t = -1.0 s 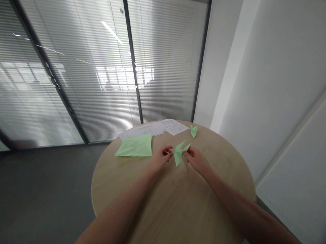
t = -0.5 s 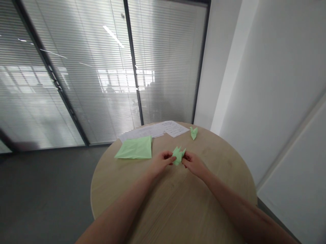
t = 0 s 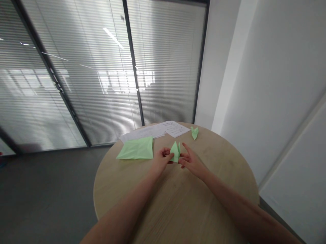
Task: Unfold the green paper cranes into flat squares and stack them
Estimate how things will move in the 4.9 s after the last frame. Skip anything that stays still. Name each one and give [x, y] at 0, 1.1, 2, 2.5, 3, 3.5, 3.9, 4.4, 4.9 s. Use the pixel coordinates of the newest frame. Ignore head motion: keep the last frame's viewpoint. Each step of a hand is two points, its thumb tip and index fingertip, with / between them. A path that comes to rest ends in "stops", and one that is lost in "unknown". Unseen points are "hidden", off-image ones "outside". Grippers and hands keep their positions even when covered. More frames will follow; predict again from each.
green origami paper: [175, 152] [180, 152] [177, 152] [178, 152] [178, 152] [180, 157] [177, 157] [177, 153] [178, 159]
left hand: [176, 154]/[172, 153] [180, 157]/[179, 155] [178, 157]/[174, 158] [176, 156]/[175, 150] [177, 156]/[177, 152] [178, 159]/[178, 154] [176, 159]/[175, 152] [177, 158]/[177, 154] [178, 155]/[174, 155]
right hand: [178, 160]/[182, 143] [180, 155]/[182, 156] [178, 160]/[178, 157] [179, 157]/[179, 147] [180, 156]/[180, 154] [183, 157]/[183, 158] [180, 158]/[179, 151] [180, 157]/[176, 155] [181, 158]/[182, 157]

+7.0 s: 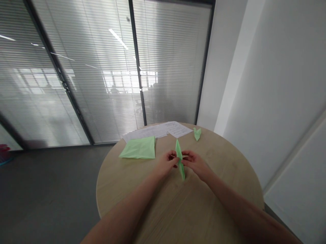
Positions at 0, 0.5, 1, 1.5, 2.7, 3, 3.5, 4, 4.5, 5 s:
right hand: [181, 161]/[180, 154] [184, 157]/[188, 154] [181, 159]/[179, 153] [181, 159]/[184, 157] [182, 160]/[180, 156] [183, 160]/[181, 157] [183, 162]/[179, 159] [181, 161]/[184, 160] [183, 157]/[186, 152] [182, 159]/[182, 157]

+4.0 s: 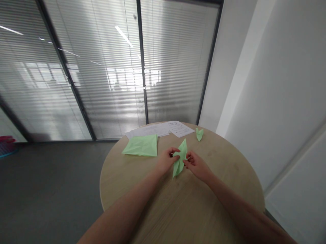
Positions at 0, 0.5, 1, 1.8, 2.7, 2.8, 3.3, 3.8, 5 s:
green origami paper: [180, 158] [183, 156] [182, 158] [180, 152] [186, 155] [186, 153] [192, 147] [192, 148] [186, 152]
left hand: [178, 157]/[179, 152] [180, 156]/[180, 155] [178, 155]/[178, 155] [181, 153]/[181, 152] [184, 159]/[183, 153] [186, 161]/[183, 155] [190, 165]/[185, 161] [179, 154]/[180, 154] [180, 158]/[182, 151]
right hand: [183, 160]/[186, 160] [185, 157]/[188, 152] [184, 158]/[184, 156] [187, 155]/[185, 149] [188, 154]/[188, 146] [189, 153]/[189, 146] [195, 149]/[195, 148] [194, 151]/[195, 150] [187, 155]/[187, 154]

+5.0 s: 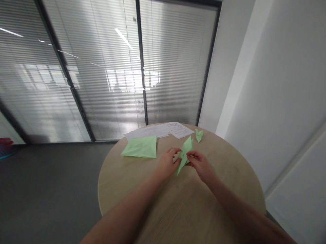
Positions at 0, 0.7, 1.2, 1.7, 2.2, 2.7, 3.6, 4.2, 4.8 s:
green origami paper: [185, 153] [183, 157] [182, 159] [182, 160] [182, 162] [183, 160] [181, 158] [178, 159] [176, 161]
left hand: [179, 160]/[182, 152] [178, 163]/[183, 155] [179, 162]/[181, 156] [178, 163]/[182, 157] [178, 162]/[184, 160] [180, 159]/[178, 157] [182, 157]/[181, 158] [179, 155]/[175, 158] [180, 157]/[177, 157]
right hand: [186, 156]/[187, 156] [184, 161]/[185, 161] [183, 162]/[184, 161] [184, 162]/[185, 161] [184, 161]/[185, 161] [186, 160]/[187, 158] [185, 159]/[183, 155] [182, 163]/[179, 157] [182, 164]/[178, 159]

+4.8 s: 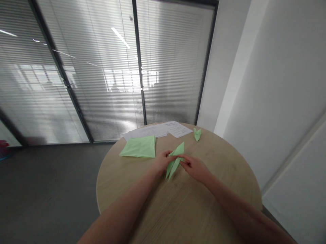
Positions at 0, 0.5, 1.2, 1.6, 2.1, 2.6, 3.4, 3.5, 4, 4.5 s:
green origami paper: [175, 160] [176, 160] [177, 159] [180, 159] [181, 159] [184, 157] [182, 160] [181, 160] [182, 154] [181, 153]
left hand: [179, 157]/[176, 156] [178, 155]/[176, 157] [178, 153]/[175, 156] [179, 154]/[177, 159] [178, 153]/[178, 151] [179, 155]/[178, 154] [179, 158]/[180, 158] [177, 157]/[179, 157] [178, 154]/[178, 155] [174, 150]/[171, 151]
right hand: [181, 163]/[176, 158] [181, 162]/[181, 163] [180, 161]/[181, 153] [183, 157]/[181, 157] [182, 157]/[183, 156] unknown

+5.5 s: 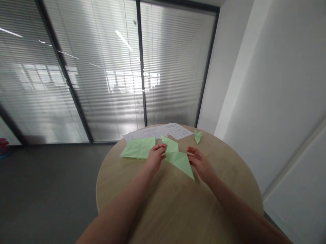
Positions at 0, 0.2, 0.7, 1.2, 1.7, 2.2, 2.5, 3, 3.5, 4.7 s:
green origami paper: [177, 157] [179, 158] [182, 163] [186, 165] [185, 165] [182, 163] [183, 164] [186, 172] [181, 172] [186, 169]
left hand: [167, 149]/[165, 148] [168, 149]/[165, 147] [175, 152]/[173, 150] [174, 159]/[175, 157] [178, 164]/[181, 155] [173, 151]/[172, 150] [170, 153]/[169, 150] [176, 166]/[177, 162] [179, 168]/[176, 159] [177, 167]/[169, 156]
right hand: [188, 157]/[187, 151] [188, 153]/[182, 153] [187, 156]/[181, 155] [191, 154]/[187, 152] [193, 151]/[191, 151] unknown

